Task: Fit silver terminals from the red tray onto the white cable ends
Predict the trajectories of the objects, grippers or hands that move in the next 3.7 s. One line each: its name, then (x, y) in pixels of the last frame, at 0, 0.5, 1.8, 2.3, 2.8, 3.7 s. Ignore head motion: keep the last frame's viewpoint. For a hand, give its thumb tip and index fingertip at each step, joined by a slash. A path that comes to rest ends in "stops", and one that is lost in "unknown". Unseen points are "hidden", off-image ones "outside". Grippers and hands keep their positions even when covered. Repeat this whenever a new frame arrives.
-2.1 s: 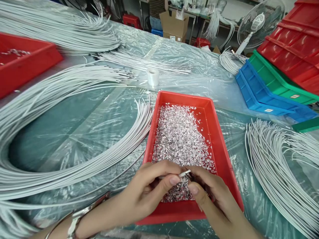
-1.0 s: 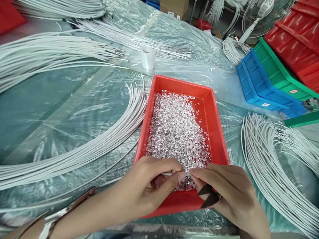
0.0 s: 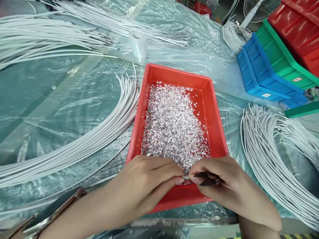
small dark snips: (208, 179) (213, 170) (217, 177) (220, 182) (219, 184) (217, 188)
single white cable: (87, 179) (90, 177) (69, 189) (69, 188) (69, 188) (71, 184)
left hand: (179, 176)/(188, 178) (179, 180)/(188, 182) (174, 163)/(174, 184) (175, 163)/(171, 183) stops
right hand: (198, 181)/(195, 184) (190, 176)/(193, 183) (189, 168)/(187, 171) (190, 168)/(188, 173) (189, 169)/(186, 174) (191, 170)/(185, 179)

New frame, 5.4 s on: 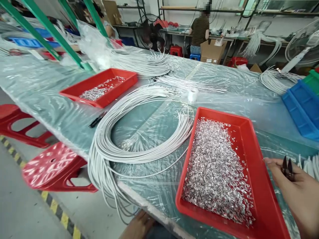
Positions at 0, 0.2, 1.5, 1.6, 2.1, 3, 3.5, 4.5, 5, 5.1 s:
small dark snips: (288, 170) (285, 169) (241, 190) (237, 190) (232, 191) (230, 191) (230, 193) (229, 192) (245, 207) (239, 207)
single white cable: hidden (129, 230) (166, 170) (166, 169) (167, 169) (168, 168) (169, 168) (168, 168) stops
left hand: outside/(170, 231) (152, 214)/(156, 217) (216, 178)/(220, 185) (216, 179)/(222, 187) (215, 181)/(218, 192) (215, 184)/(220, 192) (214, 186)/(218, 194) (210, 178)/(217, 186) (215, 188)/(217, 197) (216, 192)/(218, 199)
right hand: (262, 164)/(265, 161) (261, 165)/(263, 161) (239, 191)/(227, 179) (236, 191)/(224, 179) (227, 194)/(222, 179) (223, 194)/(220, 178) (222, 194)/(218, 183) (220, 188)/(217, 181) (227, 199)/(221, 191) (227, 204)/(220, 194)

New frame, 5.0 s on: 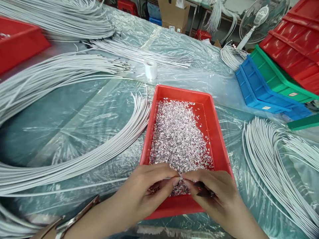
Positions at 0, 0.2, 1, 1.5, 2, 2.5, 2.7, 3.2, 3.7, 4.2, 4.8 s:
small dark snips: (203, 190) (199, 190) (196, 188) (197, 187) (199, 185) (203, 181) (212, 174) (205, 188) (203, 190) stops
single white cable: (102, 183) (104, 182) (105, 183) (107, 183) (108, 183) (110, 182) (107, 184) (101, 186) (101, 186) (103, 187) (104, 187)
left hand: (175, 179)/(178, 187) (176, 182)/(180, 189) (176, 184)/(177, 195) (175, 183)/(174, 196) (174, 182)/(175, 193) (176, 187)/(179, 194) (173, 176)/(171, 192) (172, 173)/(171, 193) (174, 176)/(174, 193) (173, 176)/(171, 195) (172, 176)/(173, 190)
right hand: (187, 187)/(180, 182) (189, 189)/(180, 184) (185, 191)/(179, 192) (188, 189)/(180, 189) (187, 188)/(182, 189) (183, 185)/(185, 194) (189, 175)/(188, 179) (183, 174)/(180, 177) (185, 177)/(181, 182) (185, 177)/(181, 184) (184, 176)/(181, 182)

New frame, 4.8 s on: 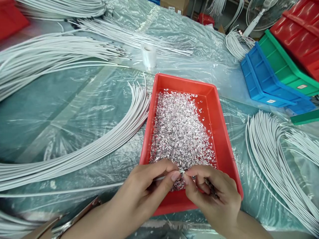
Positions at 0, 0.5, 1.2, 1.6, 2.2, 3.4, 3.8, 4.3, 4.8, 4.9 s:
small dark snips: (211, 189) (211, 189) (239, 153) (240, 135) (235, 131) (222, 132) (243, 141) (223, 163) (210, 167) (208, 167)
single white cable: (101, 187) (99, 187) (92, 191) (61, 227) hidden hidden hidden hidden hidden hidden
single white cable: hidden hidden hidden hidden hidden (69, 206) (90, 203) (106, 183) (108, 176) (109, 175)
red tray of silver pieces: (187, 137) (187, 137) (187, 137) (187, 137) (187, 137) (181, 144) (188, 148) (183, 139) stops
left hand: (176, 173)/(177, 186) (176, 175)/(177, 187) (172, 167)/(174, 189) (172, 218)/(171, 221) (73, 224)/(91, 207) (176, 145)/(173, 158) (205, 165)/(211, 167) (191, 159)/(196, 163) (188, 158)/(194, 163) (187, 159)/(195, 161)
right hand: (190, 173)/(187, 180) (190, 174)/(186, 182) (220, 144)/(228, 164) (222, 128)/(226, 133) (222, 129)/(226, 129) (214, 129)/(216, 127) (236, 132)/(224, 131) (213, 168)/(206, 157) (201, 169)/(192, 163) (199, 169)/(190, 164)

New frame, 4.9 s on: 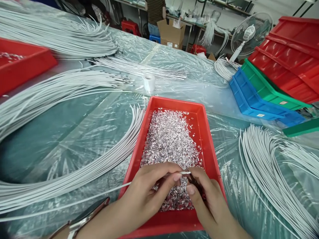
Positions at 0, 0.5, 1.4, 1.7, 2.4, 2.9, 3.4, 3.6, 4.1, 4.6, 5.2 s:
small dark snips: (195, 183) (196, 185) (191, 180) (197, 186) (212, 200) (214, 190) (208, 180) (208, 181) (213, 192) (213, 200) (213, 194)
single white cable: (106, 192) (108, 190) (112, 188) (107, 190) (112, 187) (122, 185) (127, 186) (127, 186) (115, 189) (113, 191) (112, 195)
left hand: (176, 176)/(183, 177) (178, 178)/(185, 178) (175, 185)/(183, 187) (171, 180)/(179, 180) (179, 185)/(187, 184) (180, 195)/(191, 196) (177, 198)/(191, 201) (176, 200)/(191, 200) (177, 183)/(180, 191) (177, 185)/(181, 192) (177, 181)/(181, 189)
right hand: (186, 185)/(180, 181) (185, 184)/(180, 177) (186, 182)/(179, 182) (184, 180)/(177, 180) (194, 190)/(190, 185) (194, 194)/(196, 202) (191, 200)/(202, 202) (191, 199)/(202, 202) (189, 189)/(191, 186) (191, 186)/(190, 189) (189, 185)/(189, 191)

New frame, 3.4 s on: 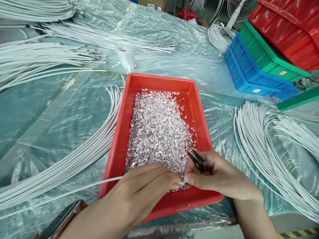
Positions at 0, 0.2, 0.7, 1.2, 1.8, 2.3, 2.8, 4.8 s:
small dark snips: (200, 163) (201, 164) (206, 176) (206, 185) (206, 177) (205, 176) (204, 177) (216, 120)
single white cable: (97, 183) (97, 184) (77, 191) (74, 194) (76, 197) (73, 199) (70, 197) hidden
left hand: (167, 186)/(182, 186) (166, 188)/(182, 186) (164, 171)/(170, 178) (165, 172)/(171, 179) (165, 168)/(171, 176) (165, 168)/(173, 169) (163, 168)/(171, 168) (78, 212)/(83, 192)
right hand: (182, 186)/(194, 186) (182, 186)/(194, 186) (179, 176)/(180, 173) (181, 172)/(179, 177) (179, 170)/(179, 178) (178, 171)/(177, 177) (177, 172)/(176, 177) (209, 119)/(209, 115)

